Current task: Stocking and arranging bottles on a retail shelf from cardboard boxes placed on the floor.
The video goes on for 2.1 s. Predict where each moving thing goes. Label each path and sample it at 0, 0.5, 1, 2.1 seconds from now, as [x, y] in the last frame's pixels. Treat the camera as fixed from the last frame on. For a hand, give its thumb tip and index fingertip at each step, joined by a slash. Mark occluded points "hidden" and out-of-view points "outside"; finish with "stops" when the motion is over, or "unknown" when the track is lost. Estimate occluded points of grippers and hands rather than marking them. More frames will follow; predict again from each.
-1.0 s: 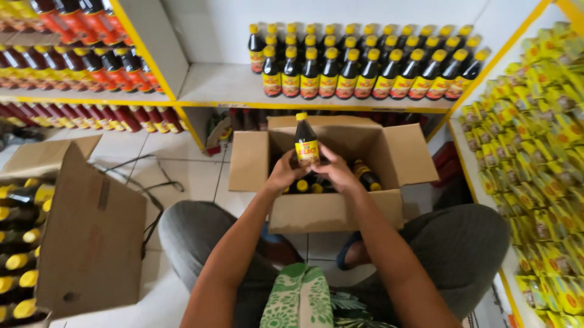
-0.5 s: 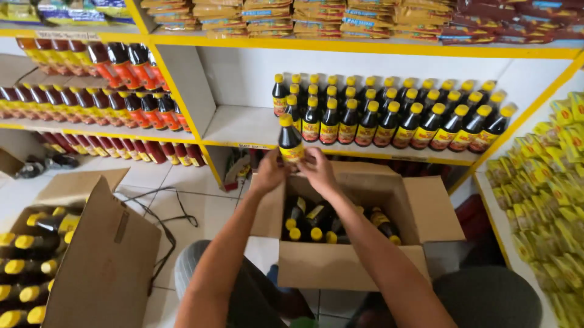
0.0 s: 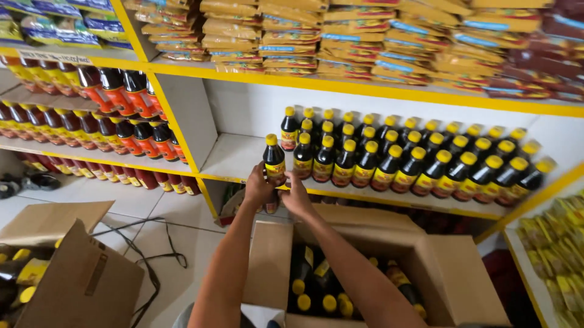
dark sauce bottle with yellow cap and label: [274, 162] [288, 157] [292, 153] [298, 149]
left hand: [281, 180]/[268, 161] [281, 176]/[276, 157] [286, 173]/[280, 163] [295, 180]/[303, 172]
right hand: [280, 192]/[284, 172] [281, 196]/[285, 175] [287, 190]/[293, 166] [321, 216]/[315, 212]

